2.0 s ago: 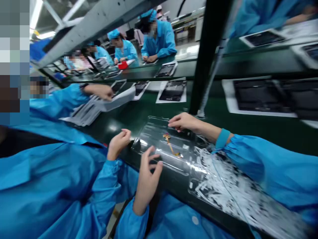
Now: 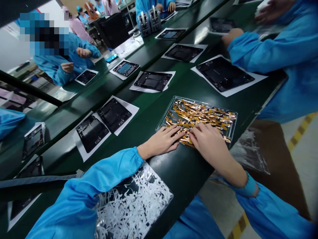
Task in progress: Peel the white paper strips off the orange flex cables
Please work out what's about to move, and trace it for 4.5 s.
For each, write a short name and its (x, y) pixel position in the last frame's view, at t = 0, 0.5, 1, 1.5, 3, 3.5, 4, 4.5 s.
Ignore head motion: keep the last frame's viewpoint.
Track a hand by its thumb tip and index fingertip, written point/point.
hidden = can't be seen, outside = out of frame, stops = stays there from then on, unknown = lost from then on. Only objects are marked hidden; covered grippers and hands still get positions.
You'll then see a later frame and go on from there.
bunch of orange flex cables with white strips: (186, 135) (188, 135) (189, 136) (188, 134) (196, 132) (207, 118) (138, 134) (119, 154)
left hand: (179, 144)/(185, 133) (179, 144)/(185, 135) (180, 143)/(184, 130) (180, 143)/(182, 135) (185, 133)/(189, 133) (198, 106)/(200, 107) (132, 138)/(130, 143) (112, 159)/(114, 163)
right hand: (191, 132)/(194, 134) (193, 132)/(194, 129) (194, 146)/(199, 134) (192, 144)/(195, 134) (199, 142)/(197, 140) (211, 117)/(216, 121) (141, 134)/(147, 134) (111, 152)/(121, 147)

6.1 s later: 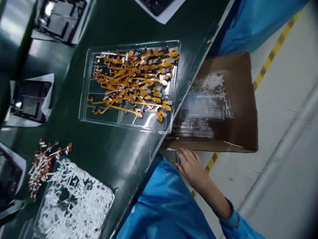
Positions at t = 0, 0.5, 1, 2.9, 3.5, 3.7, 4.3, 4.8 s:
right hand: (177, 162)/(175, 153) (178, 163)/(174, 158) (178, 149)/(182, 145) outside outside outside outside outside

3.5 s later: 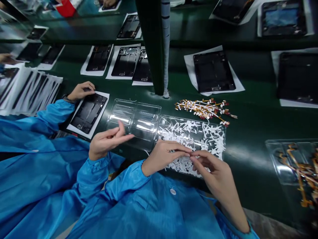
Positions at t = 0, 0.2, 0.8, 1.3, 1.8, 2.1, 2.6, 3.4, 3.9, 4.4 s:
orange flex cable: (191, 155) (191, 151) (192, 151) (188, 150) (192, 146) (192, 146) (190, 143) (182, 140) (193, 149) (203, 153)
left hand: (189, 153)/(193, 150) (189, 151)/(196, 148) (188, 149)/(191, 147) (179, 144)/(182, 143) (186, 142)/(191, 139) (189, 147)/(190, 143) (180, 142)/(185, 139) (176, 132)/(180, 129) (182, 144)/(184, 144) (201, 155)/(203, 150)
right hand: (192, 159)/(190, 155) (193, 156)/(189, 153) (193, 153)/(188, 150) (194, 153)/(190, 151) (194, 148)/(191, 148) (194, 148)/(190, 148) (197, 148)/(195, 149) (189, 150)/(188, 152) (201, 155)/(197, 154) (201, 158)/(196, 135)

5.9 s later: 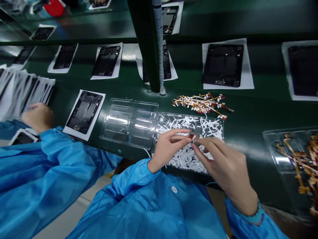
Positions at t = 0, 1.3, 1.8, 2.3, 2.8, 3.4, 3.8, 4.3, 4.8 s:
orange flex cable: (193, 137) (133, 119) (143, 115) (139, 111) hidden hidden hidden hidden hidden
orange flex cable: hidden hidden hidden hidden hidden (204, 99) (212, 99) (209, 121) (200, 141)
left hand: (192, 139)/(190, 132) (113, 141)/(117, 132) (128, 130)/(129, 141) (149, 129)/(152, 130) (192, 108)/(192, 98) (194, 100)/(192, 83) (195, 99)/(199, 94) (210, 123)/(216, 111) (198, 142)/(210, 128)
right hand: (196, 148)/(196, 143) (126, 110)/(129, 108) (135, 106)/(137, 103) (195, 92)/(196, 92) (208, 95)/(206, 97) (210, 98)/(207, 102) (216, 98)/(214, 101) (212, 127)/(209, 125) (202, 144)/(198, 141)

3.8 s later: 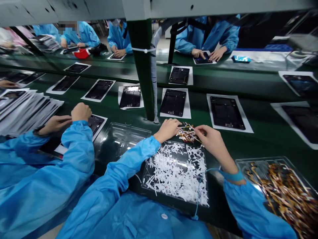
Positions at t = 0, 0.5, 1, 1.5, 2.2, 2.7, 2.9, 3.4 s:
orange flex cable: (193, 130) (190, 147) (184, 163) (184, 160) (181, 161) stops
left hand: (182, 129)/(184, 125) (191, 148)/(194, 139) (183, 164)/(190, 152) (184, 162)/(186, 158) (181, 159)/(182, 159) (181, 163)/(183, 160) (180, 162)/(181, 160) (173, 158)/(174, 158)
right hand: (195, 130)/(195, 132) (192, 151)/(191, 150) (186, 166)/(183, 164) (187, 166)/(183, 163) (183, 164)/(181, 163) (185, 164)/(182, 163) (184, 164)/(180, 162) (187, 166)/(185, 168)

